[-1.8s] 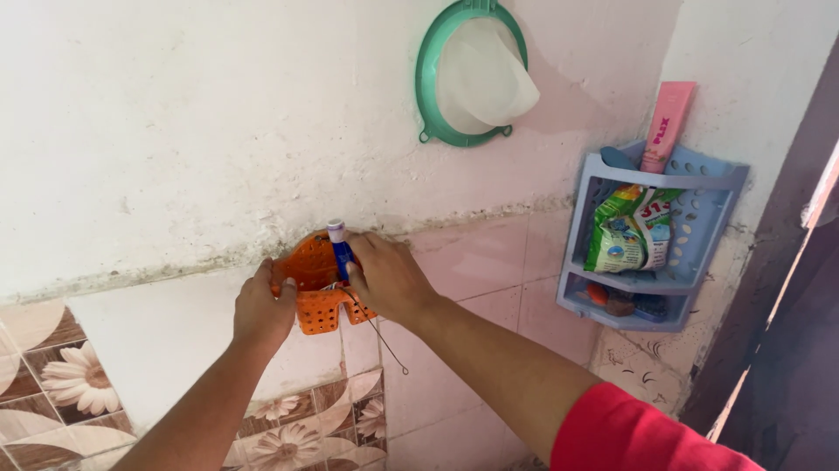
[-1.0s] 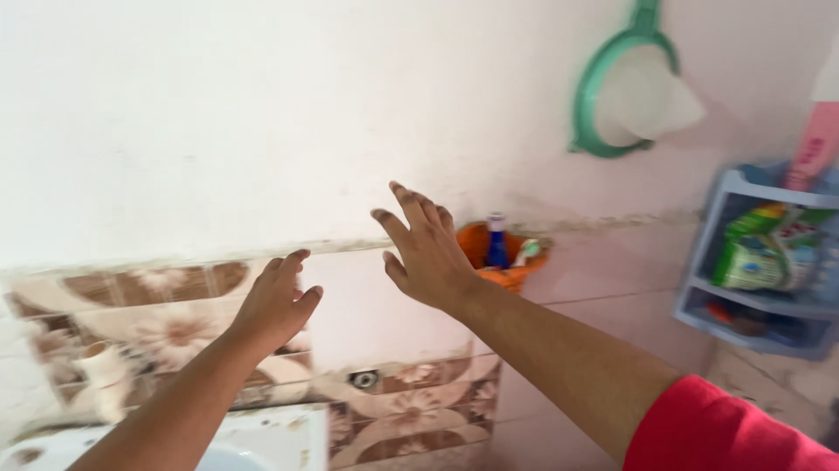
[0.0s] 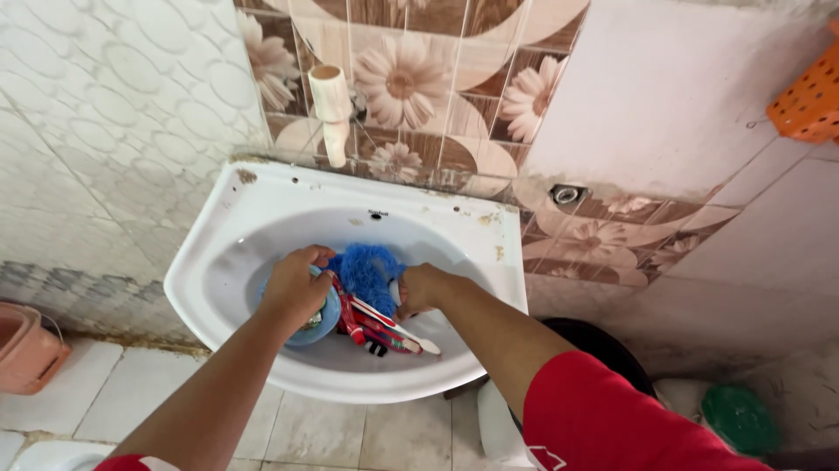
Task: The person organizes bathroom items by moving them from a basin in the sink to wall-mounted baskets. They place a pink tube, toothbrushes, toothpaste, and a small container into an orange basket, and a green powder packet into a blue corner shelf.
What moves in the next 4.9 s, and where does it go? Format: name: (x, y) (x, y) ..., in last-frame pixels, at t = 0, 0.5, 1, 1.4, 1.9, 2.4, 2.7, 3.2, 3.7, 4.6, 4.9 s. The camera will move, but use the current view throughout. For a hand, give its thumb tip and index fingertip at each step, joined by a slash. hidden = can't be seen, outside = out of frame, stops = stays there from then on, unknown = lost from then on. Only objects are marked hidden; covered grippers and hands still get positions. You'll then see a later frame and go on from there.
white and red toothbrush: (393, 326) (393, 303) (511, 196) outside hidden outside outside outside stops
left hand: (328, 276)/(330, 258) (326, 277)/(331, 259) (483, 181)/(486, 187) outside outside outside outside outside outside (337, 297)/(345, 277) (340, 323)/(346, 308)
right hand: (401, 325)/(410, 308) (405, 311)/(408, 305) (497, 209)/(501, 197) outside outside outside outside outside outside (399, 294)/(397, 272) (401, 360)/(406, 330)

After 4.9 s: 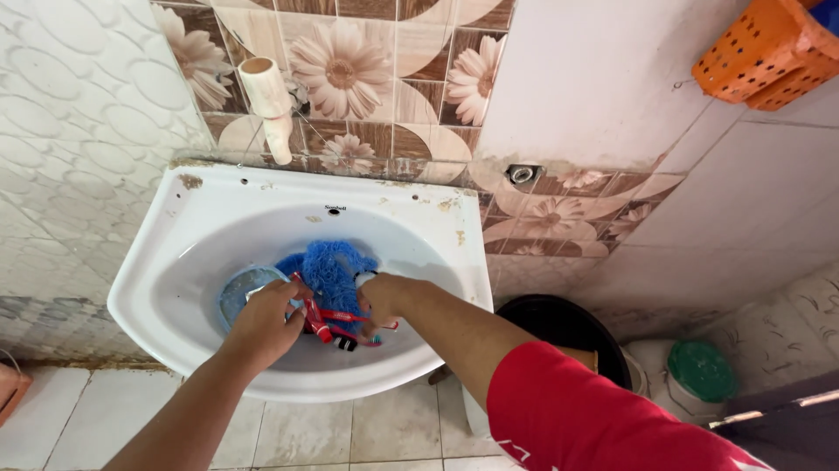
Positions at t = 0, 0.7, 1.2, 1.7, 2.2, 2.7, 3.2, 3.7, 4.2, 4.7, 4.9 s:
red toothbrush with white bristles: (346, 317) (352, 291) (722, 39) outside outside outside outside stops
blue soap dish with green soap: (256, 300) (256, 300) (256, 300) (256, 300) (256, 300) (256, 300) (256, 300) (256, 300) (256, 300) (256, 300) (261, 317)
left hand: (301, 311)/(307, 296) (334, 272)/(330, 241) (575, 89)/(570, 87) outside outside outside outside (613, 68)/outside (283, 217)/(270, 161) (276, 308)/(275, 272) (278, 316)/(276, 288)
right hand: (369, 343)/(373, 314) (365, 261)/(364, 248) (665, 28)/(661, 46) outside outside outside outside outside (414, 166)/(393, 119) (361, 288)/(358, 269) (333, 315)/(341, 298)

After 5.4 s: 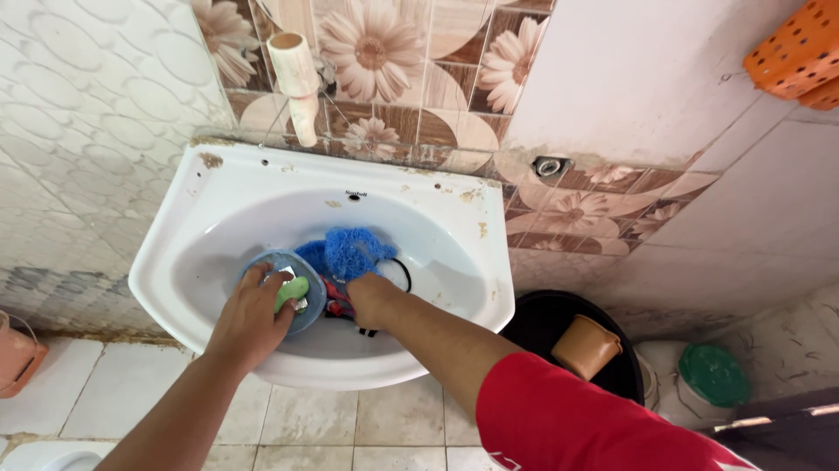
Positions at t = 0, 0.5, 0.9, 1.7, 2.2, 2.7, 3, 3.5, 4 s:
red toothpaste tube: (337, 298) (354, 286) (365, 213) (578, 60) outside outside outside outside outside
pink toothbrush with teal bristles: (361, 317) (357, 299) (398, 259) (560, 104) outside outside outside outside outside
blue soap dish with green soap: (285, 292) (283, 294) (284, 314) stops
left hand: (290, 302)/(288, 275) (315, 291)/(313, 258) (381, 235)/(367, 213) (524, 144)/(509, 137) outside outside outside outside outside
right hand: (364, 321)/(362, 310) (379, 295)/(376, 284) (385, 214)/(377, 196) (618, 21)/(639, 8) unknown

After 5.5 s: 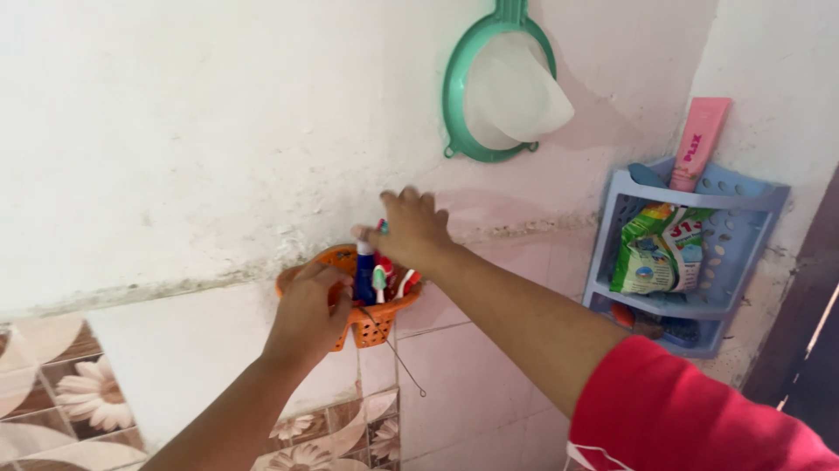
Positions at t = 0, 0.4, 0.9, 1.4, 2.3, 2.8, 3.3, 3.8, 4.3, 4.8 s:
small blue and red toothpaste tube: hidden hidden outside outside outside outside (141, 337) (395, 225) (313, 272) hidden
left hand: (346, 292)/(348, 283) (130, 347)/(138, 325) outside outside outside outside (165, 294)/(192, 304) (285, 255)/(262, 258) (284, 287)/(286, 294) (286, 301)/(284, 307)
right hand: (358, 233)/(384, 199) (226, 262)/(206, 235) outside outside outside outside (200, 313)/(211, 291) (421, 214)/(419, 208) (323, 248)/(318, 251) (327, 284)/(326, 282)

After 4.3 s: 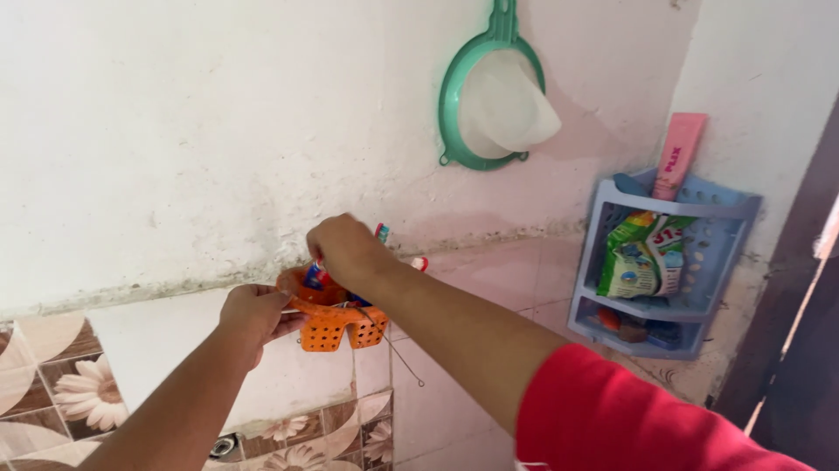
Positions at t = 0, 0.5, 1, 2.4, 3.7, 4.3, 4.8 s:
small blue and red toothpaste tube: (317, 276) hidden hidden hidden (343, 292) stops
black and yellow toothbrush: hidden hidden hidden outside outside (242, 281) (406, 219)
left hand: (286, 291)/(287, 298) (288, 304)/(286, 311) (164, 347)/(162, 332) outside outside (197, 313)/(202, 322) (298, 275)/(291, 274)
right hand: (325, 254)/(320, 256) (327, 288)/(326, 286) (271, 295)/(268, 292) outside outside (274, 233)/(283, 240) (417, 191)/(422, 193)

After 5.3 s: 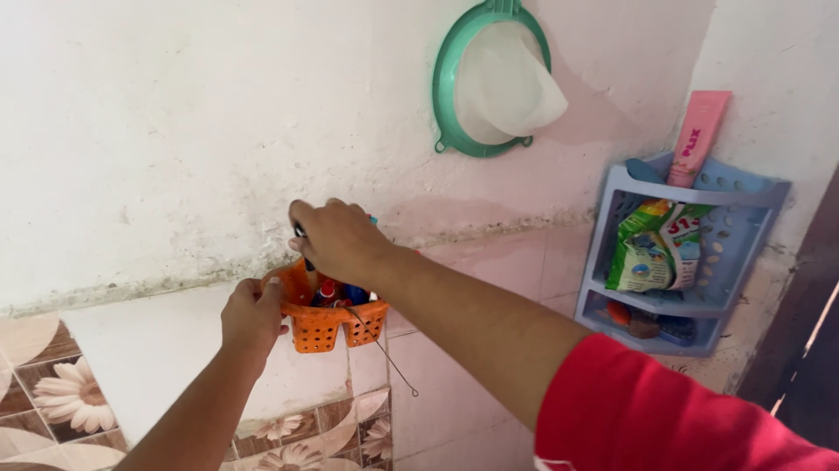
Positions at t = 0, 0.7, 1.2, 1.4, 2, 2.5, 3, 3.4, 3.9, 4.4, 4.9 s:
black and yellow toothbrush: (308, 259) (320, 264) (337, 265) (343, 265) (362, 265) stops
blue soap dish with green soap: hidden hidden hidden hidden outside outside outside outside outside outside (109, 389)
black hair band: outside outside outside outside outside outside outside outside outside outside (165, 451)
left hand: (275, 279)/(275, 290) (271, 287)/(273, 299) (206, 303)/(208, 307) (84, 317)/(91, 316) outside outside outside outside outside outside (53, 394)/(86, 386)
right hand: (293, 244)/(306, 233) (301, 274)/(332, 249) (251, 277)/(245, 195) (137, 293)/(119, 208) outside outside outside outside outside outside (163, 345)/(185, 377)

